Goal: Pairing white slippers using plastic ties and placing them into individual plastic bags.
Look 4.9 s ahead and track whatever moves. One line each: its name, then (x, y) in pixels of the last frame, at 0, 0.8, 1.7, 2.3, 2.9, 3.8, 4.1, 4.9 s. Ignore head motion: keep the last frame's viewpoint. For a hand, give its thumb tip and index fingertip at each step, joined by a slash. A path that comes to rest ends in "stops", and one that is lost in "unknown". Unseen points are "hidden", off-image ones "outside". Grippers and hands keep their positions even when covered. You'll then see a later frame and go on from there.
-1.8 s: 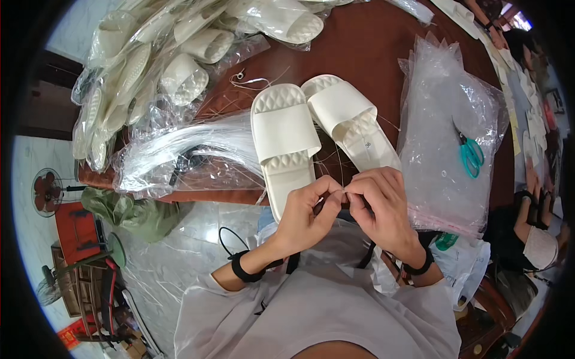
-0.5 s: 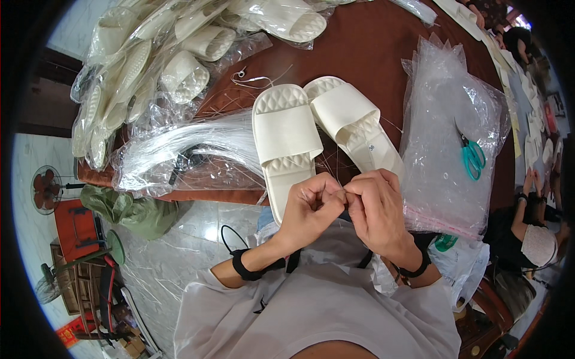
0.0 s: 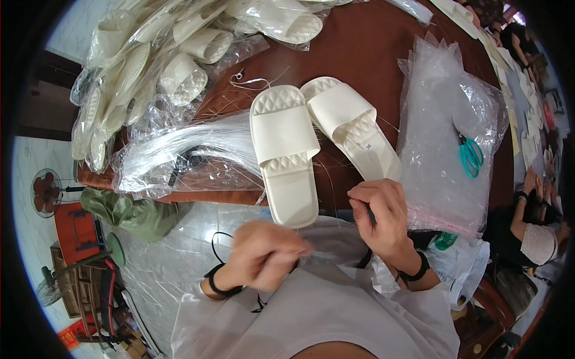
thin plastic tie: hidden hidden (364, 150) (359, 160) (357, 168) (352, 165) (351, 165) (353, 173)
left hand: (293, 250)/(302, 250) (208, 156)/(204, 150) (359, 155)/(361, 149) (352, 162)/(358, 158) (347, 168)/(356, 161) (344, 171)/(351, 170) (344, 170)/(351, 169) (350, 175)/(359, 166)
right hand: (355, 199)/(356, 191) (361, 163)/(366, 148) (377, 166)/(383, 159) (371, 172)/(377, 163) (372, 173)/(374, 166) (363, 176)/(368, 171) stops

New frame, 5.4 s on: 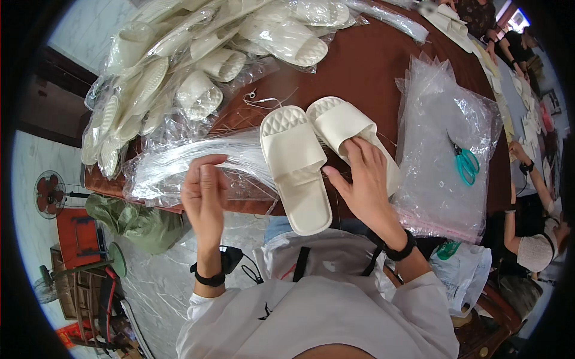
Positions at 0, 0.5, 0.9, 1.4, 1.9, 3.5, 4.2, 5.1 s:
white slipper: (296, 169) (298, 173) (469, 173) (486, 132) (489, 148) (489, 148) hidden hidden
white slipper: (351, 139) (361, 138) (498, 156) (506, 139) (506, 164) hidden hidden hidden
bundle of white plastic ties: (198, 153) (198, 153) (198, 153) (198, 153) (198, 153) (208, 145) (215, 145) (242, 128)
left hand: (208, 164)/(225, 159) (217, 165)/(226, 163) (240, 166)/(240, 161) (241, 165)/(250, 164) (222, 151)/(244, 150) (244, 144)/(241, 140) (255, 173)/(253, 169) (137, 67)/(105, 52)
right hand: (332, 168)/(347, 144) (329, 162)/(339, 149) (489, 163)/(482, 145) (500, 134)/(499, 138) (430, 180)/(430, 160) (285, 139)/(292, 136) (313, 119)/(324, 116) (387, 201)/(384, 195)

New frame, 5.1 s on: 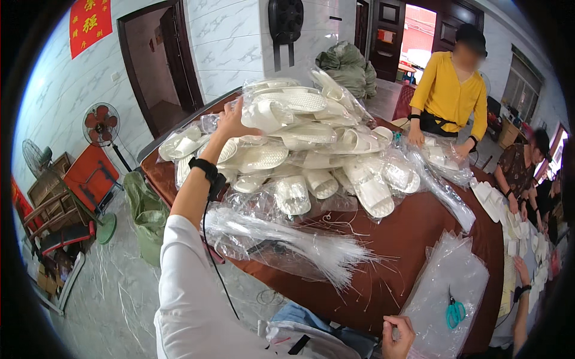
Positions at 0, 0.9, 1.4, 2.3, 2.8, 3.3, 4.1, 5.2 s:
thin plastic tie: hidden (389, 287) (391, 293) (390, 292) (400, 291) (386, 289) hidden hidden
bagged pair of white slippers: (270, 115) (381, 153) (421, 227) (437, 243) stops
white slipper: hidden hidden hidden (294, 100) (410, 117) (442, 180) (433, 186) (433, 186)
white slipper: hidden hidden hidden (288, 133) (370, 136) (415, 222) stops
clear plastic bag: hidden hidden hidden (286, 118) (374, 125) (420, 203) (411, 208) (411, 208)
white slipper: hidden hidden hidden hidden hidden hidden (295, 134) (407, 144)
clear plastic bag: hidden hidden hidden hidden hidden hidden (290, 135) (387, 152)
left hand: (259, 133)/(241, 96) (364, 162)/(362, 135) (400, 258)/(416, 230) (261, 116)/(262, 99) (341, 100)/(350, 86) (409, 189)/(403, 174) (269, 148)/(273, 116) (381, 104)/(382, 108)
right hand: (389, 321)/(388, 317) (392, 311)/(393, 305) (395, 313)/(394, 308) (407, 308)/(408, 303) (412, 310)/(417, 303) (397, 309)/(431, 294) (408, 317)/(431, 298) (431, 306)/(449, 287)

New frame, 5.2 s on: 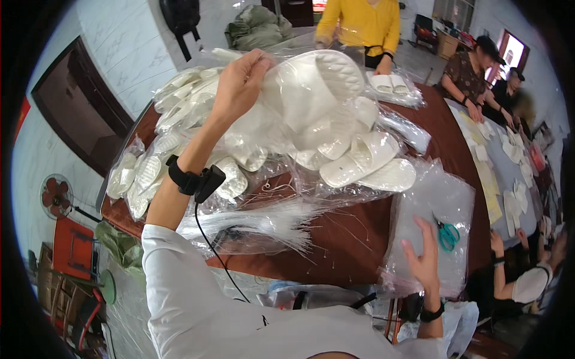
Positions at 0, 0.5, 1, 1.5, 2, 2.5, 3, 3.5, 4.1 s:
white slipper: (310, 90) (354, 171) (333, 202) (351, 201) (317, 206) (317, 206) (293, 213) (352, 196) (481, 195)
white slipper: (301, 130) (375, 209) (374, 211) (396, 187) (355, 165) (340, 180) (321, 171) (345, 164) (485, 169)
clear plastic bag: (292, 106) (354, 192) (352, 201) (375, 175) (380, 115) (300, 101) (125, 117) (162, 205) (304, 245)
left hand: (266, 62)/(270, 65) (330, 142)/(335, 148) (341, 133)/(340, 124) (353, 103)/(356, 99) (356, 12)/(361, 13) outside (91, 128)/(87, 118) (179, 166)/(188, 160) (304, 170)/(301, 170)
right hand: (405, 243)/(417, 218) (422, 191)/(417, 186) (411, 165)/(407, 165) (452, 145)/(447, 142) (434, 163)/(434, 157) (374, 204)/(375, 198) (313, 202)/(320, 177) (364, 182)/(372, 167) (491, 186)/(496, 183)

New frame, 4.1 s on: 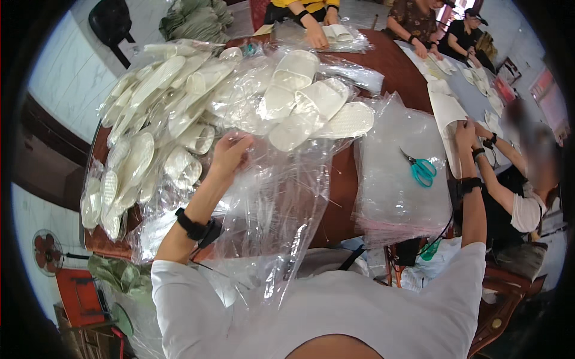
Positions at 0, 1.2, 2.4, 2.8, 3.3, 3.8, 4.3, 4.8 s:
teal scissors: (420, 169) (420, 169) (420, 169) (420, 169) (438, 181) (432, 165) (411, 178) (413, 180)
white slipper: (448, 126) (433, 124) stops
white slipper: (447, 101) (443, 125) stops
clear plastic bag: (270, 215) (362, 192) (397, 184) (402, 184) (402, 178) (396, 174) stops
left hand: (248, 138)/(246, 140) (320, 124)/(315, 125) (384, 193)/(384, 160) (375, 208)/(387, 162) (377, 208)/(386, 163) (378, 207)/(389, 165) (384, 190)/(384, 155) (302, 66)/(280, 48)
right hand: (458, 116)/(462, 113) (418, 131)/(411, 132) (436, 204)/(434, 202) (446, 178)/(438, 175) (441, 190)/(449, 183) (436, 179)/(444, 173) (417, 189)/(423, 181) (419, 194)/(425, 182)

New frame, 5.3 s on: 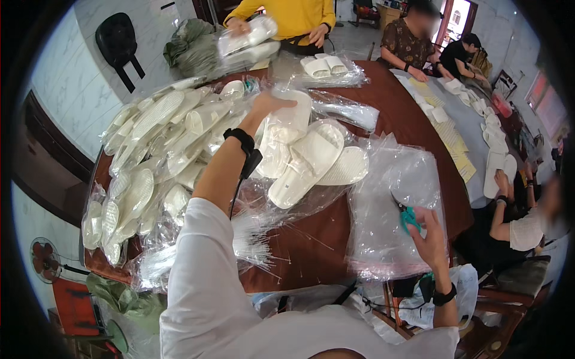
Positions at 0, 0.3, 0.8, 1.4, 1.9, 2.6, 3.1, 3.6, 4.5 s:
white slipper: (284, 130) (283, 129) (288, 114) (254, 175) (283, 176) stops
white slipper: (306, 164) (305, 165) (322, 168) (316, 177) (324, 182) stops
clear plastic bag: (295, 150) (293, 148) (302, 141) (283, 150) (311, 103) (400, 206) (406, 212) (406, 211) (396, 203)
left hand: (293, 108)/(272, 102) (290, 97)/(284, 93) (292, 84)/(287, 79) (214, 97)/(222, 97) (229, 44)/(240, 41) (356, 53)/(351, 51) (393, 209)/(399, 181) (377, 230)/(378, 193) (380, 230)/(379, 196)
right hand: (412, 228)/(416, 210) (386, 225)/(388, 206) (367, 167)/(362, 159) (360, 139)/(360, 141) (364, 136)/(360, 130) (473, 162)/(467, 160) (441, 192)/(441, 194) (445, 200)/(439, 199) (422, 222)/(426, 210)

